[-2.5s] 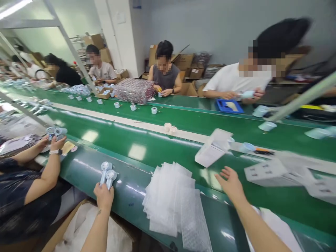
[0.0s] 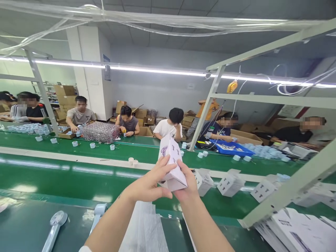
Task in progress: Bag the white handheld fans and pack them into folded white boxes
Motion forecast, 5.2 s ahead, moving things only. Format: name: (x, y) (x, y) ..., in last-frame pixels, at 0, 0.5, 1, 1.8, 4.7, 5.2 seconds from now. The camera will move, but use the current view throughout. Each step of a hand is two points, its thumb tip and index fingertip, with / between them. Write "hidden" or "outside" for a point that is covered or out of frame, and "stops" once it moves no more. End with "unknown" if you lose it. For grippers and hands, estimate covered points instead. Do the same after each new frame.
white printed fan box: (172, 163) (178, 162) (184, 160) (186, 159) (189, 182) (189, 182)
pale blue handheld fan: (98, 214) (98, 214) (98, 214) (98, 214) (105, 202) (158, 209)
bubble wrap bag: (153, 235) (153, 235) (153, 235) (153, 235) (153, 235) (158, 223)
left hand: (170, 194)/(174, 165) (168, 184)/(174, 156) (175, 180)/(174, 163) (179, 176)/(172, 160) (100, 225)/(95, 224) (156, 239)/(154, 241)
right hand: (176, 160)/(169, 156) (184, 158)/(178, 152) (194, 158)/(190, 153) (199, 163)/(195, 154) (173, 198)/(181, 198) (160, 225)/(156, 232)

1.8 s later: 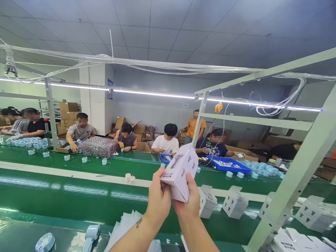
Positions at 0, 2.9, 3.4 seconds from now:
white printed fan box: (180, 172) (188, 202) (188, 202)
pale blue handheld fan: (91, 237) (99, 218) (153, 223)
left hand: (170, 184)/(165, 170) (91, 248)/(85, 247) outside
right hand: (187, 172)/(185, 166) (171, 217)/(179, 218) (156, 245)/outside

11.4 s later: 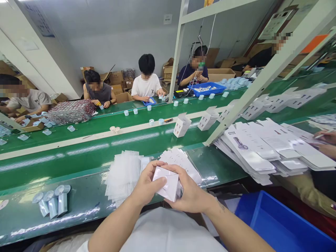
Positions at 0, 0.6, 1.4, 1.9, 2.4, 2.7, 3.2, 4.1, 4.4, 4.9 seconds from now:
white printed fan box: (166, 183) (164, 189) (170, 185) (169, 180) (184, 154) (210, 153) (209, 157) stops
white printed fan box: (181, 161) (181, 161) (181, 161) (181, 161) (181, 161) (181, 161) (183, 171) (166, 180) (153, 176) (142, 176)
left hand: (166, 178)/(163, 164) (165, 186)/(155, 172) (170, 184)/(160, 167) (156, 166)/(155, 158) (189, 174)/(174, 152) (179, 164)/(181, 162) (172, 167)/(167, 159) (153, 182)/(157, 184) (131, 178)/(132, 158) (135, 168)/(132, 159)
right hand: (168, 197)/(167, 166) (175, 202)/(157, 173) (180, 197)/(158, 170) (178, 192)/(161, 163) (189, 166)/(195, 146) (207, 157)/(215, 146) (179, 164)/(179, 161) (177, 193)/(149, 182) (161, 185)/(145, 168) (148, 188)/(140, 170)

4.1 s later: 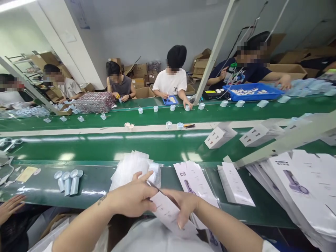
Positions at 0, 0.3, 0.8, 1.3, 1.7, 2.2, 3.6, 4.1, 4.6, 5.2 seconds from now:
white printed fan box: (235, 183) (235, 183) (235, 183) (235, 183) (235, 183) (235, 183) (244, 180) stops
white printed fan box: (171, 213) (154, 201) (138, 201) (149, 213) (160, 207) (180, 211) (226, 176) (224, 180) stops
white printed fan box: (194, 183) (194, 183) (194, 183) (194, 183) (194, 183) (194, 183) (194, 183) (194, 183) (194, 183) (190, 192)
left hand: (154, 209)/(158, 214) (129, 199)/(136, 171) (137, 184)/(137, 169) (147, 185)/(150, 172) (163, 201)/(163, 185) (181, 205)/(176, 187) (234, 187)/(215, 171) (210, 185)/(207, 182) (159, 189)/(159, 189) (166, 187)/(167, 185)
right hand: (182, 232)/(152, 200) (164, 212)/(150, 182) (147, 210)/(143, 188) (152, 218)/(150, 188) (159, 209)/(167, 187) (172, 216)/(186, 191) (251, 191)/(248, 185) (220, 187)/(217, 182) unknown

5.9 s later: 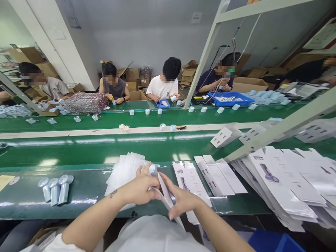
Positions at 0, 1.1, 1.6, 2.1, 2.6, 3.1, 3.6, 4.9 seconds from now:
white printed fan box: (168, 196) (146, 188) (148, 197) (146, 192) (157, 198) (179, 200) (194, 177) (216, 174)
left hand: (159, 196)/(157, 195) (131, 183)/(135, 175) (141, 185)/(139, 171) (143, 192)/(143, 178) (157, 197)/(151, 181) (178, 192)/(175, 177) (200, 178)/(189, 162) (190, 178)/(188, 167)
right hand: (169, 220)/(157, 177) (151, 200)/(145, 190) (153, 204)/(141, 189) (154, 207)/(146, 188) (170, 218)/(154, 179) (195, 219)/(180, 180) (204, 210)/(206, 179) (194, 179)/(199, 175)

